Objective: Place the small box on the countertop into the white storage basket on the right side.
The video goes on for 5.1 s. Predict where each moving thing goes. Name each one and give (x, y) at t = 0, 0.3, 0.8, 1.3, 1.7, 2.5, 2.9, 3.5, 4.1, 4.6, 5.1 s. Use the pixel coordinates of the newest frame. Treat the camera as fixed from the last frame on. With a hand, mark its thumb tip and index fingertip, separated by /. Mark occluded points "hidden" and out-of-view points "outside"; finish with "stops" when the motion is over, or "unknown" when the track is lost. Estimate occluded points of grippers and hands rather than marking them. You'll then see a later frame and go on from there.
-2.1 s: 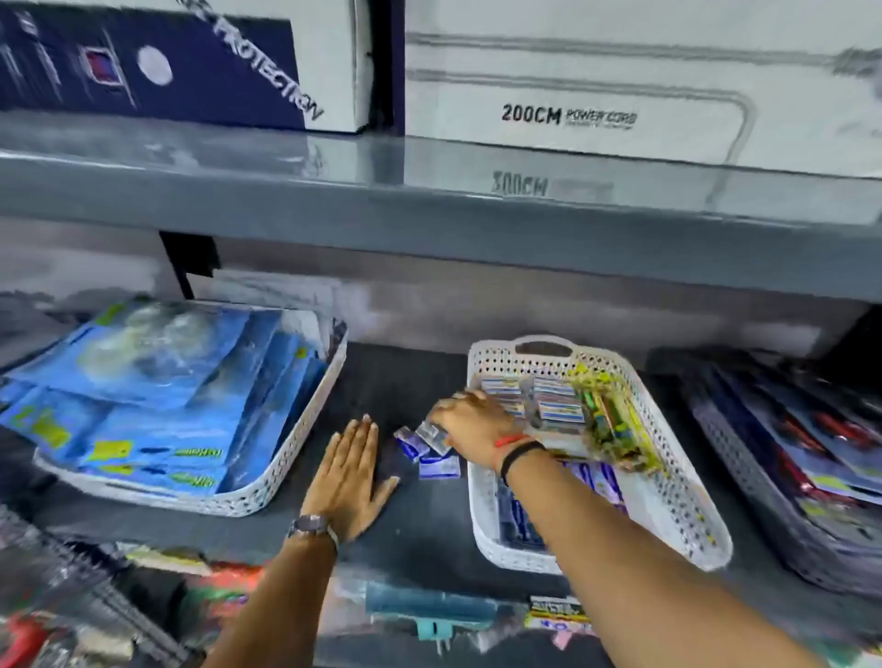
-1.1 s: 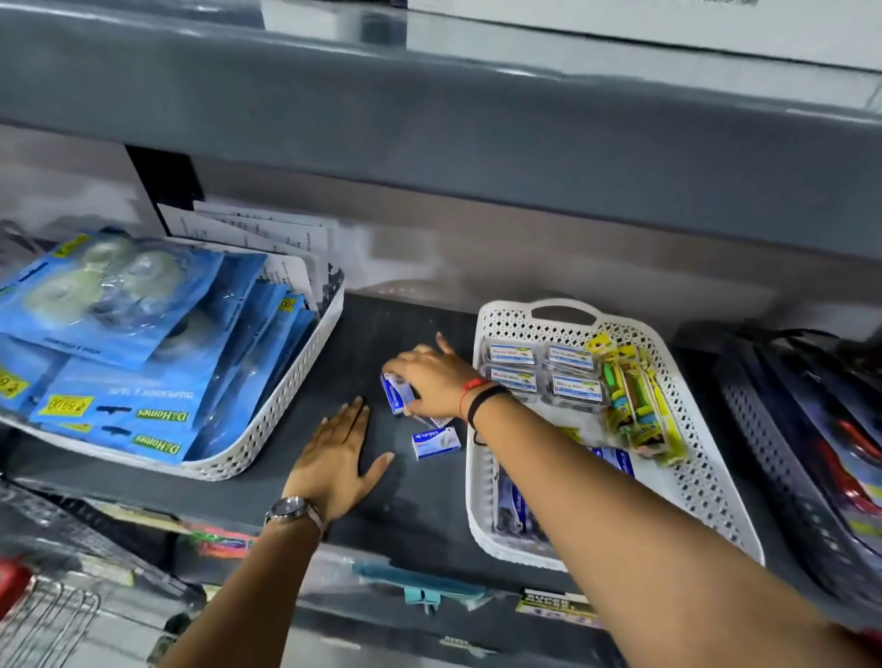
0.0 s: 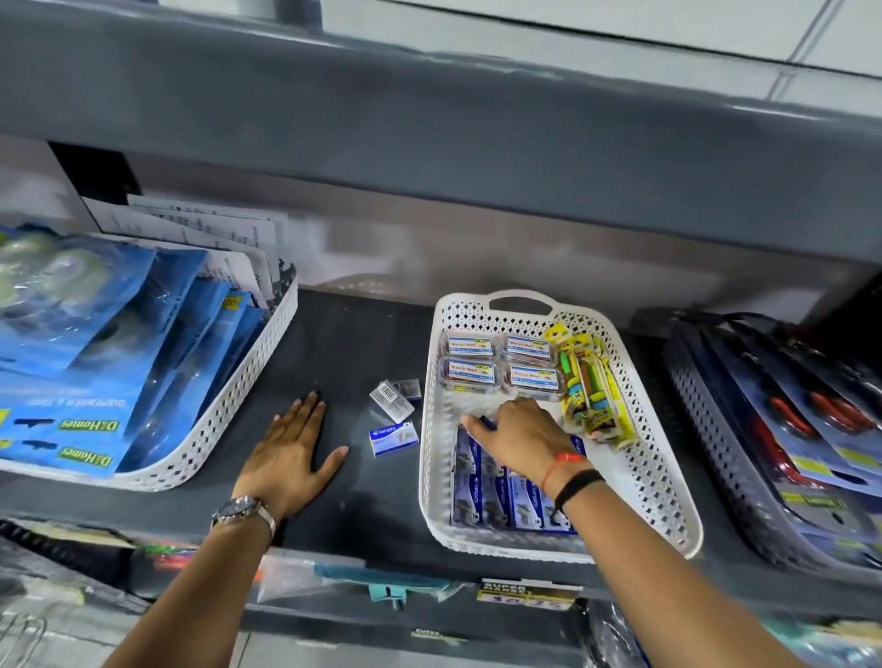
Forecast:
small blue and white box: (393, 438) (393, 438) (393, 438) (380, 441) (472, 373) (498, 449) stops
small blue and white box with barcode: (391, 401) (391, 401) (391, 401) (391, 401) (391, 401) (391, 401) (391, 401) (391, 401) (489, 457) (485, 479) hidden
left hand: (352, 449)/(318, 396) (343, 448)/(318, 394) (340, 447)/(317, 394) (334, 441)/(318, 395) stops
right hand: (460, 415)/(506, 447) (467, 418)/(496, 443) (464, 419)/(465, 402) (386, 448)/(376, 421) (466, 370)/(475, 351) (490, 479)/(489, 422) (447, 385)/(436, 366) (395, 385)/(378, 384) (495, 484)/(492, 458) (479, 507)/(473, 458) (486, 448)/(484, 448)

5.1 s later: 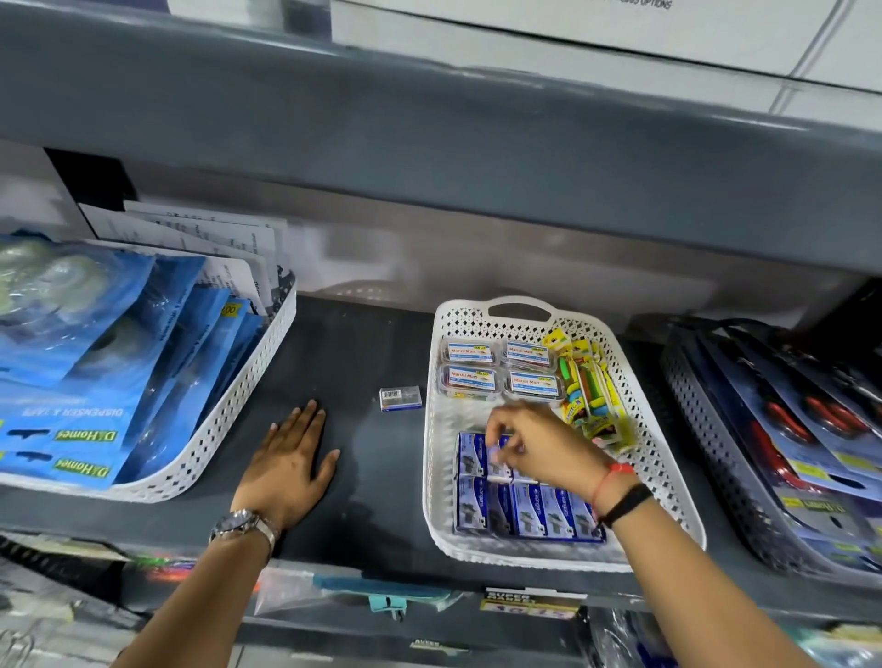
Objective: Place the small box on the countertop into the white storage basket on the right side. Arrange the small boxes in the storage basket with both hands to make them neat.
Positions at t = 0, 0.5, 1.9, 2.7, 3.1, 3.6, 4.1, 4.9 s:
small blue and white box with barcode: (400, 398) (389, 400) (529, 461) (507, 496) (502, 506) stops
left hand: (334, 450)/(317, 409) (335, 449)/(318, 404) (336, 450)/(317, 407) (335, 449)/(318, 406) (336, 447)/(317, 408) (512, 488)/(500, 400) (495, 506)/(487, 423) (508, 511)/(485, 429)
right hand: (489, 456)/(488, 455) (404, 388)/(393, 377) (517, 477)/(527, 431) (504, 516)/(497, 470) (542, 484)/(531, 463) (540, 508)/(545, 423) (519, 510)/(528, 431) (572, 531)/(545, 428)

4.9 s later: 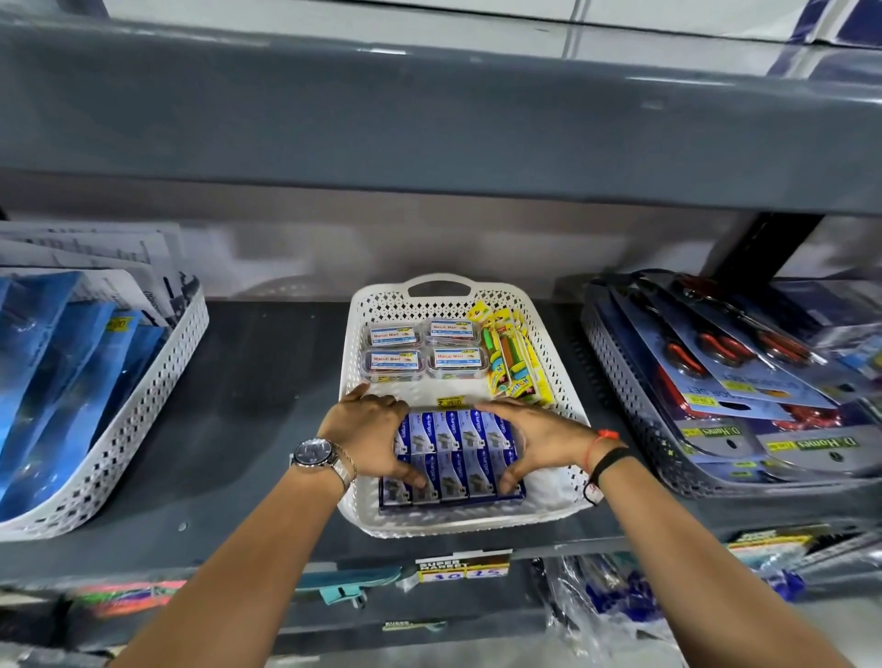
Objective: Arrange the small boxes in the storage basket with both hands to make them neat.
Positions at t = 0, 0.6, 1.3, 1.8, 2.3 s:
left hand: (431, 483)/(408, 408) (407, 487)/(413, 422) (407, 484)/(410, 403) (396, 509)/(410, 386) (389, 509)/(406, 391)
right hand: (495, 491)/(467, 399) (415, 479)/(423, 398) (508, 506)/(487, 394) (506, 506)/(486, 392) (518, 502)/(487, 396)

